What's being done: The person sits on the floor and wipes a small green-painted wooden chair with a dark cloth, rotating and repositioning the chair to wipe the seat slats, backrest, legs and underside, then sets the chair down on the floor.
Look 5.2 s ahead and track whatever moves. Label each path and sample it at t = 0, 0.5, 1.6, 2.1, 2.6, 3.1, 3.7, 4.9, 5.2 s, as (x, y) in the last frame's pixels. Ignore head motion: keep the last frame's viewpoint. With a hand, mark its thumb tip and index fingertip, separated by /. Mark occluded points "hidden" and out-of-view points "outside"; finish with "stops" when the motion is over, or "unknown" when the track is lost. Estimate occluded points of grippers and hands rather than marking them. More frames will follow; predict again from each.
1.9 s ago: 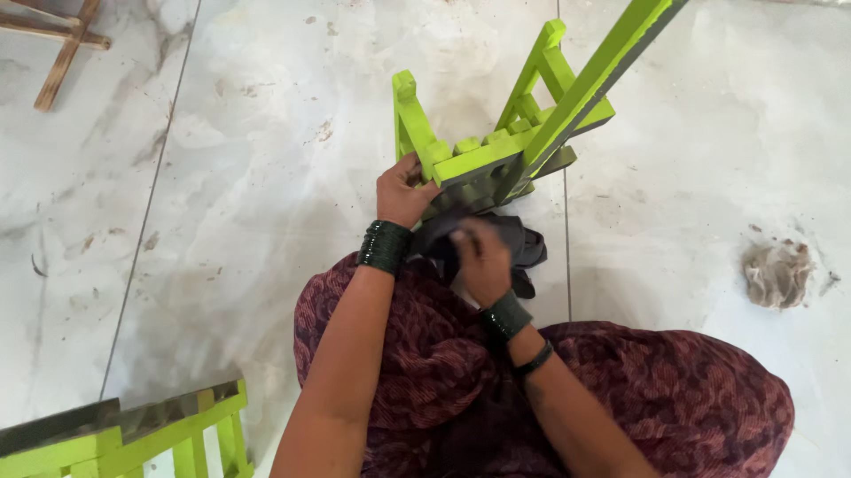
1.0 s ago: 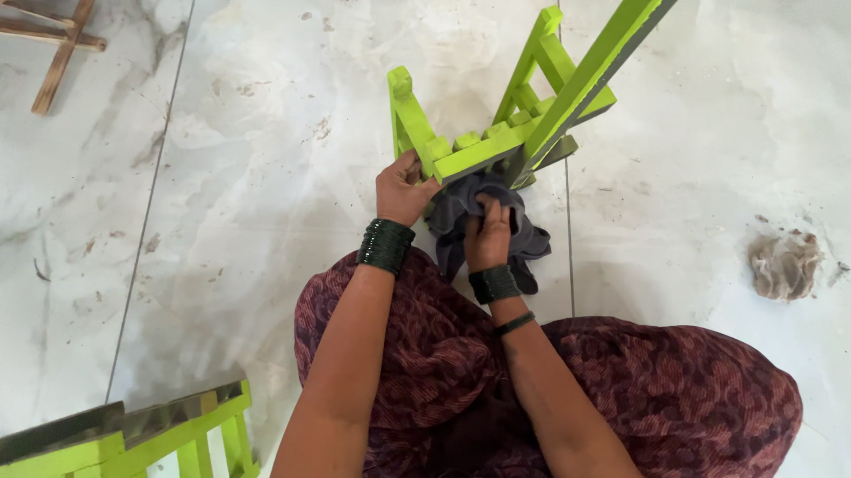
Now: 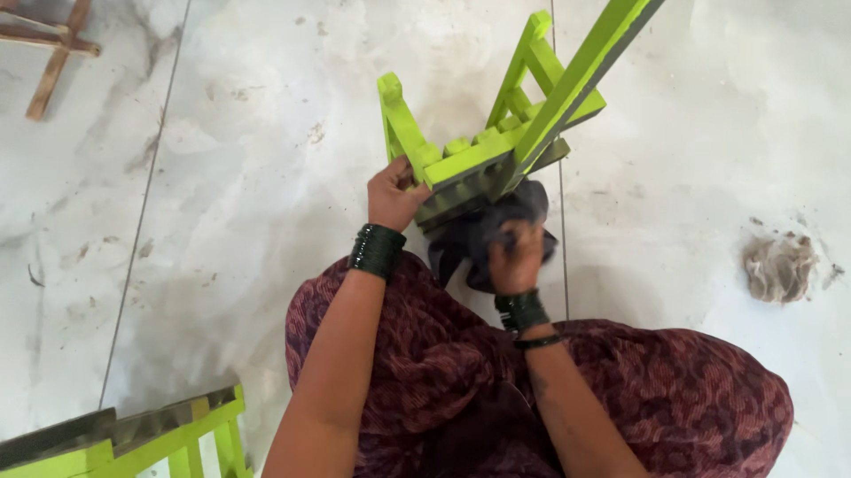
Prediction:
dark grey cloth: (499, 232) (494, 236) (485, 239) (491, 243) (484, 239) (487, 247) (494, 264) (482, 254) (485, 257)
left hand: (430, 180)/(423, 155) (435, 176)/(427, 157) (438, 181)/(426, 172) (442, 180)/(429, 173) (445, 178)/(435, 167) (440, 181)/(428, 173) (439, 176)/(431, 163) stops
right hand: (499, 240)/(504, 229) (499, 254)/(505, 242) (483, 228)/(480, 217) (449, 266)/(437, 250) (469, 235)/(467, 217) (445, 270)/(447, 259) (476, 269)/(513, 229) (450, 228)/(480, 184) (461, 216)/(494, 175)

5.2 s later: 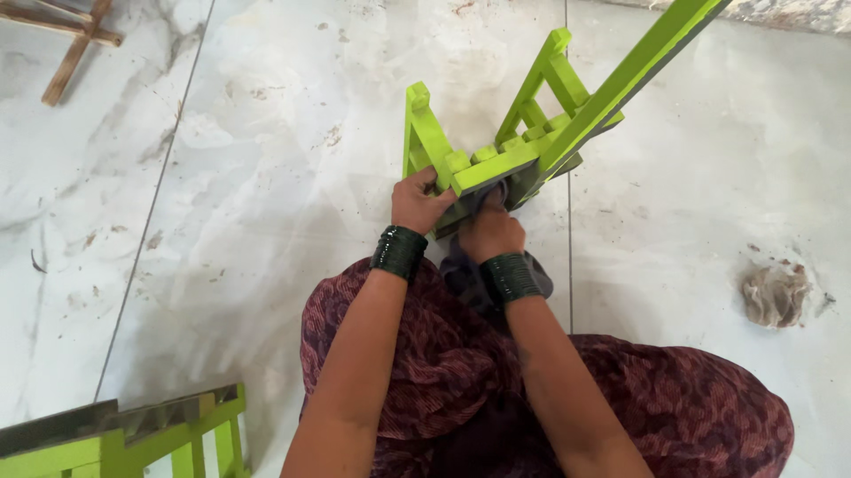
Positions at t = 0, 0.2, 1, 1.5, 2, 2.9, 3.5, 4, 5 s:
small green and black wooden chair with long pole: (515, 161) (514, 162) (522, 167) (520, 168) (516, 170) (516, 166) (463, 171) (444, 174) (450, 172)
dark grey cloth: (489, 268) (477, 269) (486, 276) (484, 260) (473, 265) (504, 269) (475, 265) (476, 266) (532, 262)
left hand: (454, 189)/(445, 178) (454, 188)/(440, 182) (470, 201)/(460, 188) (467, 201)/(455, 188) (465, 200)/(453, 188) (459, 199)/(454, 189) (403, 148)/(368, 115) (396, 152)/(361, 123) (427, 207)/(389, 147)
right hand: (468, 227)/(503, 188) (469, 239)/(493, 202) (490, 267)/(499, 241) (525, 199)/(508, 190) (476, 232)/(473, 226) (522, 224)/(557, 202) (447, 254)/(477, 214) (447, 256)/(455, 207) (578, 228)/(598, 193)

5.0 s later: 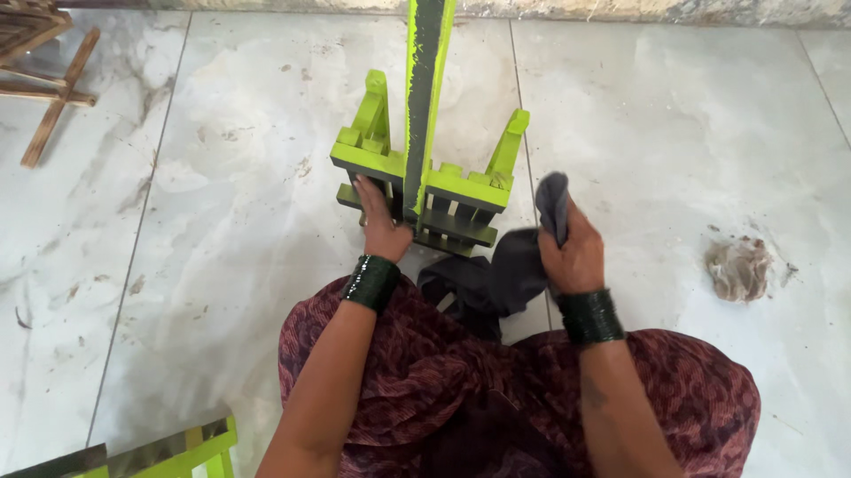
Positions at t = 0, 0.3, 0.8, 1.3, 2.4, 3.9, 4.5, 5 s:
small green and black wooden chair with long pole: (420, 190) (424, 188) (426, 181) (421, 184) (430, 188) (465, 196) (491, 177) (476, 189)
dark grey cloth: (505, 266) (502, 260) (516, 257) (509, 268) (487, 285) (472, 311) (492, 304) (481, 297)
left hand: (402, 225)/(360, 172) (428, 223)/(379, 181) (425, 219)/(390, 174) (423, 221)/(386, 175) (417, 211)/(393, 196) (460, 230)/(441, 196) (433, 220)/(365, 200) (419, 216)/(379, 168)
right hand: (544, 228)/(558, 193) (534, 193)/(508, 161) (571, 166)/(567, 117) (564, 249)/(561, 215) (525, 261)/(550, 225) (491, 269)/(507, 254) (524, 238)/(528, 240) (518, 232)/(505, 237)

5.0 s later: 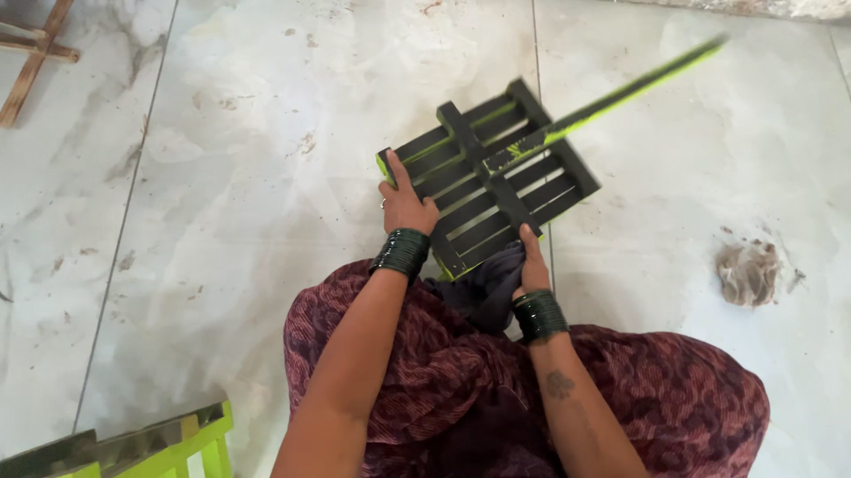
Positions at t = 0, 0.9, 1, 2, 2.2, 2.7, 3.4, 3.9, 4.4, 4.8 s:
dark grey cloth: (484, 287) (542, 286) (525, 270) (445, 229) (459, 256) (468, 153) (464, 245) (556, 150) (448, 194) (500, 209)
left hand: (424, 200)/(385, 148) (420, 179)/(387, 153) (412, 175)/(389, 149) (410, 190)/(393, 163) (411, 183)/(392, 159) (413, 184)/(392, 160) (414, 184)/(390, 161) (417, 185)/(393, 164) (420, 185)/(399, 158) (415, 182)/(391, 155)
right hand: (527, 222)/(511, 227) (643, 259)/(634, 243) (621, 235)/(618, 217) (432, 196)/(425, 150) (476, 267)/(455, 223) (475, 115)/(470, 57) (461, 256)/(455, 220) (613, 100)/(622, 31) (423, 157)/(399, 134) (430, 182)/(432, 149)

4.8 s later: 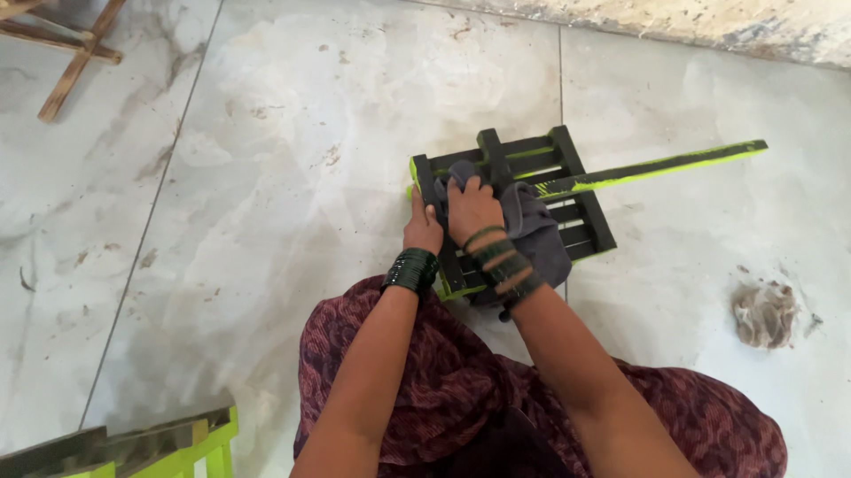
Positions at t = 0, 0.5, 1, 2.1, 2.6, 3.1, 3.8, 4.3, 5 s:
small green and black wooden chair with long pole: (509, 207) (511, 204) (514, 205) (499, 205) (492, 204) (498, 203) (498, 200) (500, 205) (538, 197)
dark grey cloth: (516, 232) (501, 317) (492, 246) (499, 307) (522, 276) (509, 323) (492, 303) (495, 297) (533, 314)
left hand: (433, 199)/(410, 172) (436, 198)/(413, 172) (436, 198)/(414, 171) (424, 194)/(402, 171) (432, 208)/(396, 180) (433, 209)/(399, 185) (408, 226)/(431, 194) (409, 235)/(432, 217) (436, 267)/(451, 221)
right hand: (448, 201)/(452, 169) (502, 298)/(471, 265) (454, 207)/(444, 169) (514, 327)/(488, 295) (547, 221)/(538, 193) (544, 343)/(532, 305) (436, 319)/(458, 276) (485, 299)/(496, 264) (540, 318)/(535, 285)

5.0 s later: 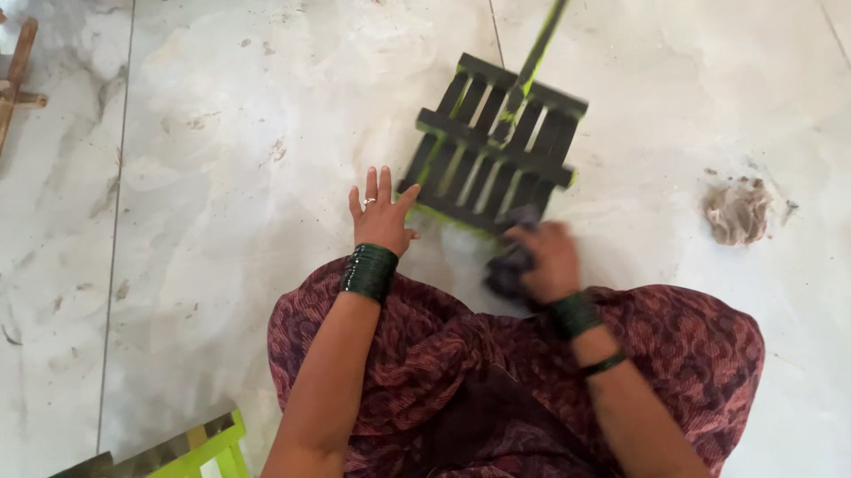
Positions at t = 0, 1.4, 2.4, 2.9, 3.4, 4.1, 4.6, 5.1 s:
small green and black wooden chair with long pole: (495, 146) (524, 142) stops
dark grey cloth: (515, 263) (550, 250) (460, 261) (473, 269) (500, 283) (655, 245) (512, 304) (729, 241)
left hand: (411, 238)/(415, 189) (457, 214)/(480, 199) (465, 219)/(477, 201) (470, 223)/(482, 203) (458, 204)/(466, 196) (472, 278)/(472, 271) (505, 290)/(508, 288) (480, 257)/(484, 251)
right hand: (523, 265)/(510, 234) (588, 247)/(598, 221) (447, 262)/(433, 239) (489, 263)/(472, 241) (537, 293)/(526, 263) (826, 249)/(839, 203) (518, 320)/(521, 272) (821, 190)/(839, 170)

